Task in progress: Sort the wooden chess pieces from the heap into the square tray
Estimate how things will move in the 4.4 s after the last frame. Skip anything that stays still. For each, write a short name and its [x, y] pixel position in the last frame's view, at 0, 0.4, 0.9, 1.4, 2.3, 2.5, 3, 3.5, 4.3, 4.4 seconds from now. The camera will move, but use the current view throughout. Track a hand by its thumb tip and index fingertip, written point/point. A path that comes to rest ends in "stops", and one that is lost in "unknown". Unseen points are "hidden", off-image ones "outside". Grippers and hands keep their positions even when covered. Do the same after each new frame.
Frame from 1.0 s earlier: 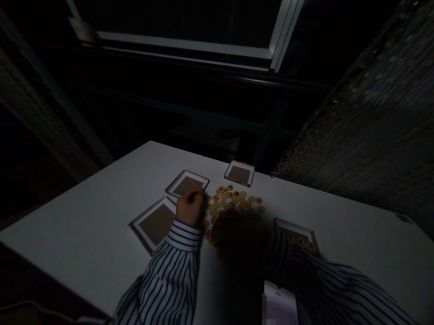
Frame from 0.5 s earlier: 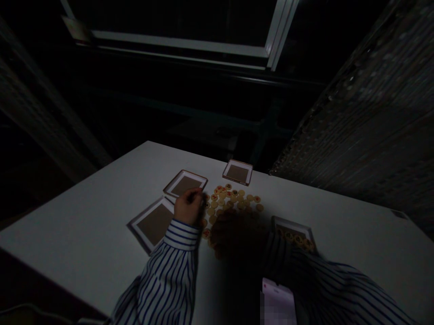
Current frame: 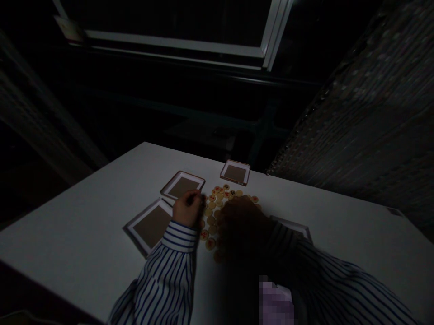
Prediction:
left hand: [200, 195]/[200, 193] [202, 196]/[203, 194] [204, 197]/[206, 195] [214, 199]/[214, 196] [212, 196]/[211, 195] [208, 195]/[208, 194] [207, 196]/[208, 194] [206, 196]/[207, 194] [217, 185]/[216, 183] [221, 181]/[220, 179]

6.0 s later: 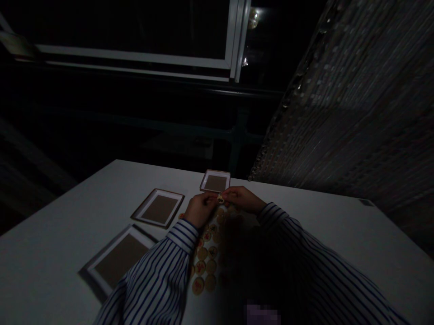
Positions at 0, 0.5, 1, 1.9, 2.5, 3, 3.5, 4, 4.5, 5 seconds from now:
round wooden chess piece: [221, 199] [224, 200] [231, 207] [259, 225] hidden hidden hidden hidden hidden hidden
left hand: [219, 200]/[220, 198] [224, 200]/[224, 198] [230, 205]/[231, 203] [258, 228]/[257, 223] [260, 238]/[264, 231] [258, 237]/[260, 230] [259, 237]/[262, 232] [261, 237]/[262, 234] [255, 236]/[257, 232] [256, 236]/[258, 233]
right hand: [223, 197]/[221, 199] [228, 196]/[226, 199] [243, 208]/[239, 205] [274, 237]/[264, 227] [277, 237]/[267, 228] [268, 241]/[260, 235] stops

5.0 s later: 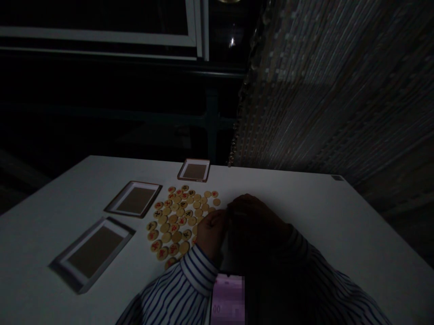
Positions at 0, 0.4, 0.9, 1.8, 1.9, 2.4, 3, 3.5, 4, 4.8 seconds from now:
left hand: [226, 215]/[228, 213] [223, 216]/[225, 212] [225, 222]/[228, 215] [227, 223]/[232, 221] [228, 223]/[232, 220] [229, 223]/[233, 224] stops
right hand: [233, 217]/[230, 214] [240, 211]/[235, 205] [239, 217]/[239, 213] [237, 221]/[239, 219] [236, 222]/[239, 219] [235, 224]/[240, 220] [234, 223]/[234, 218] stops

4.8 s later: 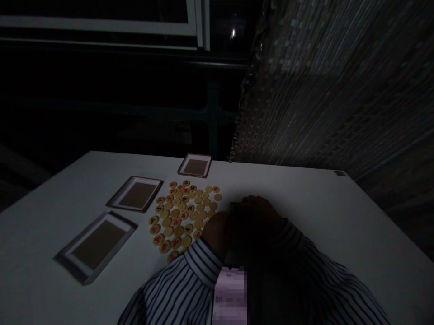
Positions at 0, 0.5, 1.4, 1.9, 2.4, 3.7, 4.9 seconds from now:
round wooden chess piece: [160, 209] [160, 209] [160, 209] [160, 209] hidden [153, 204] [189, 215]
left hand: [232, 219]/[236, 219] [229, 216]/[233, 213] [152, 213]/[155, 208] [143, 219]/[148, 212] [144, 220]/[150, 211] [139, 216]/[144, 207] [183, 218]/[188, 211]
right hand: [237, 216]/[239, 212] [245, 204]/[243, 198] [212, 206]/[212, 203] [172, 207]/[177, 205] [153, 210]/[164, 206] [150, 209]/[158, 201] [194, 217]/[197, 203]

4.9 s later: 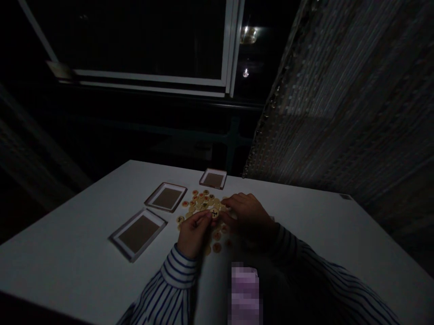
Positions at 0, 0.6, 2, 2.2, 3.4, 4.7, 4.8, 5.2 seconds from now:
round wooden chess piece: [215, 214] [237, 215] hidden hidden hidden hidden hidden hidden
left hand: [212, 214]/[213, 212] [236, 213]/[234, 213] [245, 219]/[246, 216] stops
right hand: [222, 214]/[222, 204] [249, 213]/[246, 208] [252, 217]/[246, 216] [251, 219]/[246, 218] unknown

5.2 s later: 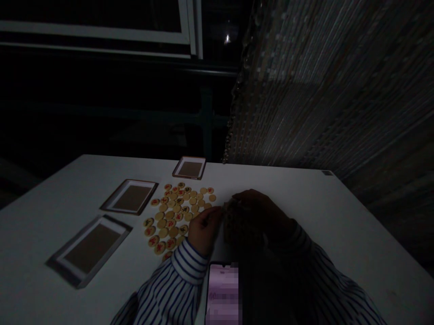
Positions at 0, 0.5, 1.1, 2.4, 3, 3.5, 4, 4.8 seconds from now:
right hand: [238, 208]/[232, 202] [241, 208]/[238, 202] [240, 213]/[243, 210] [236, 216]/[243, 214] [236, 218]/[242, 213] [235, 219]/[241, 215] [235, 218]/[242, 215] [250, 192]/[245, 185]

